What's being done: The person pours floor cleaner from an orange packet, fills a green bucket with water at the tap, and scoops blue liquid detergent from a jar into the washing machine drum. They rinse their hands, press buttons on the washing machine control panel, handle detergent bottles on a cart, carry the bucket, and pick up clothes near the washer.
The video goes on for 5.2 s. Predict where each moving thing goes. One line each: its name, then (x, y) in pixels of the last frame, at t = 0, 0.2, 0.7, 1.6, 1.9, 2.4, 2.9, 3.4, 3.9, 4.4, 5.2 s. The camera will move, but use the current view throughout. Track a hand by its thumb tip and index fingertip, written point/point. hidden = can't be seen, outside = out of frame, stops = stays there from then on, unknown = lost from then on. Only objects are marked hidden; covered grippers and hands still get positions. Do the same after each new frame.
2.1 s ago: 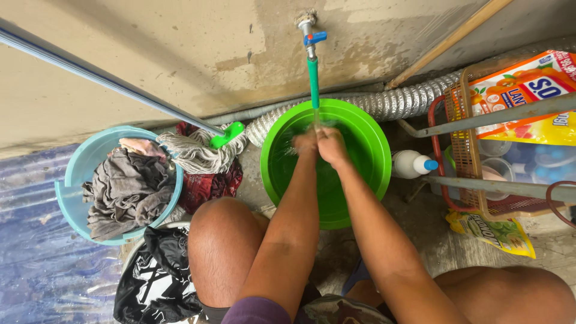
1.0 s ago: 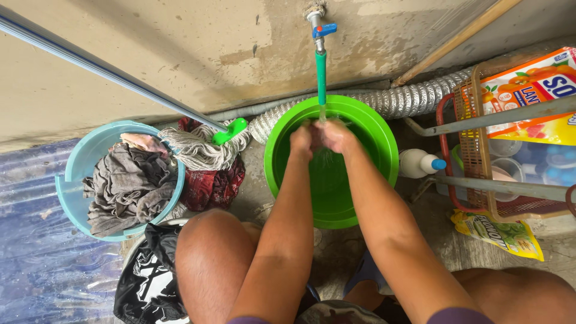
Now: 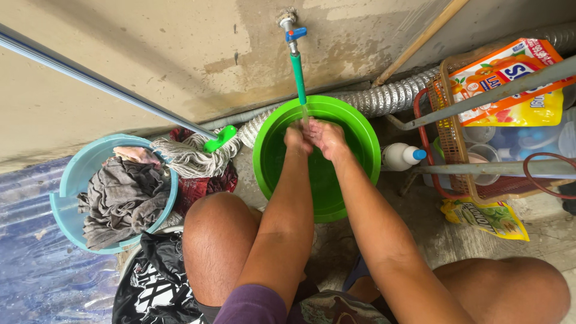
left hand: (297, 116)/(310, 110) (298, 114)/(306, 109) (305, 115)/(312, 115) (293, 112)/(310, 109) (309, 111)/(314, 109) (329, 139)/(320, 135) (316, 148)/(276, 131) (305, 257)/(260, 205) outside outside outside
right hand: (307, 111)/(296, 110) (304, 109)/(295, 109) (302, 112)/(299, 115) (303, 108)/(296, 108) (309, 109)/(306, 117) (328, 133)/(322, 125) (332, 213)/(330, 176) (479, 303)/(464, 258) outside outside outside

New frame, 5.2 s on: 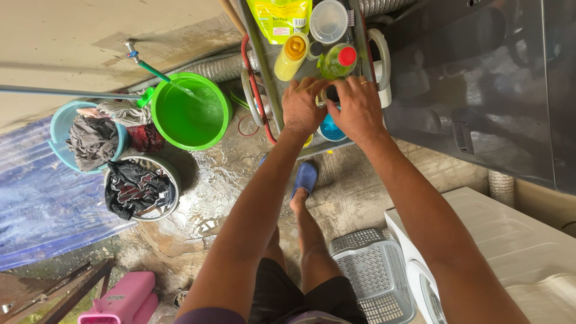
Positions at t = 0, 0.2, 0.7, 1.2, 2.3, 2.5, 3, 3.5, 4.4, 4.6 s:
left hand: (326, 103)/(328, 82) (327, 102)/(329, 81) (326, 97)/(334, 82) (304, 123)/(301, 113) unknown
right hand: (328, 100)/(333, 84) (330, 101)/(344, 91) (326, 92)/(345, 94) (355, 124)/(355, 132) unknown

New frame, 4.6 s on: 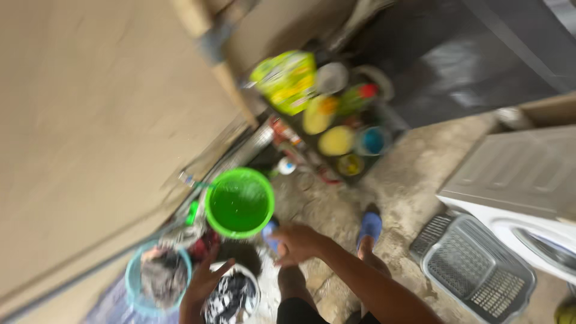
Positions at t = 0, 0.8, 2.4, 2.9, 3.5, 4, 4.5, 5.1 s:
green plastic bucket: (239, 202) (239, 202) (239, 202) (239, 202) (239, 202) (241, 204) (328, 259) (558, 180)
left hand: (231, 268)/(203, 245) (493, 186)/(469, 170) (320, 278)/(309, 280) (235, 235)/(232, 236) (228, 225)/(222, 229) (218, 210)/(214, 221) (296, 272)/(281, 280) (507, 168)/(467, 156)
right hand: (279, 265)/(269, 236) outside unknown

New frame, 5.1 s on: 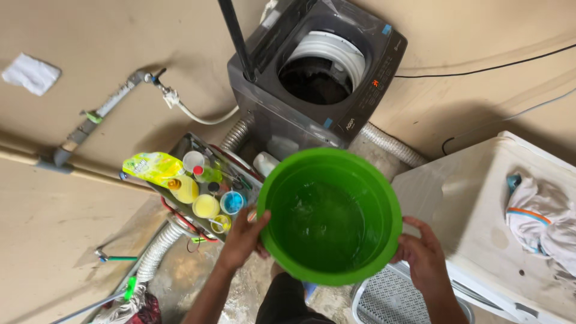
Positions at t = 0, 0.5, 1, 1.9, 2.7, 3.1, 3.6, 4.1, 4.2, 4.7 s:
green plastic bucket: (328, 217) (323, 123) (330, 83) (322, 105) (288, 182) (290, 193) (225, 275) (170, 300) (165, 290) (160, 280)
dark glass washing machine lid: (236, 36) (236, 36) (236, 36) (236, 36) (311, 73) (326, 71) stops
left hand: (265, 216)/(261, 209) (252, 66)/(265, 64) (277, 8)/(287, 20) (245, 97)/(248, 91) (247, 219)/(233, 207) (254, 223)/(244, 220) outside outside (173, 315)/outside (174, 299)/(169, 308)
right hand: (404, 238)/(401, 221) (405, 106)/(397, 92) (380, 37)/(374, 54) (375, 2)/(371, 3) (379, 48)/(365, 37) (378, 110)/(368, 91) (388, 96)/(386, 82) (317, 245)/(318, 240) (316, 267)/(316, 261) (336, 297)/(338, 287)

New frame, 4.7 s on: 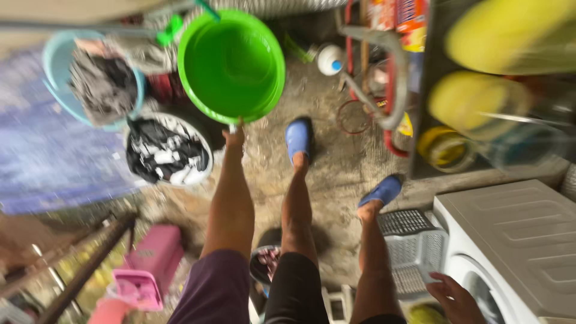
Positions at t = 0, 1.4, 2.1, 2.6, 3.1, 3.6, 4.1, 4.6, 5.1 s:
left hand: (239, 112)/(223, 110) outside outside outside outside outside outside outside outside
right hand: (425, 283)/(428, 268) outside outside outside outside outside outside outside outside

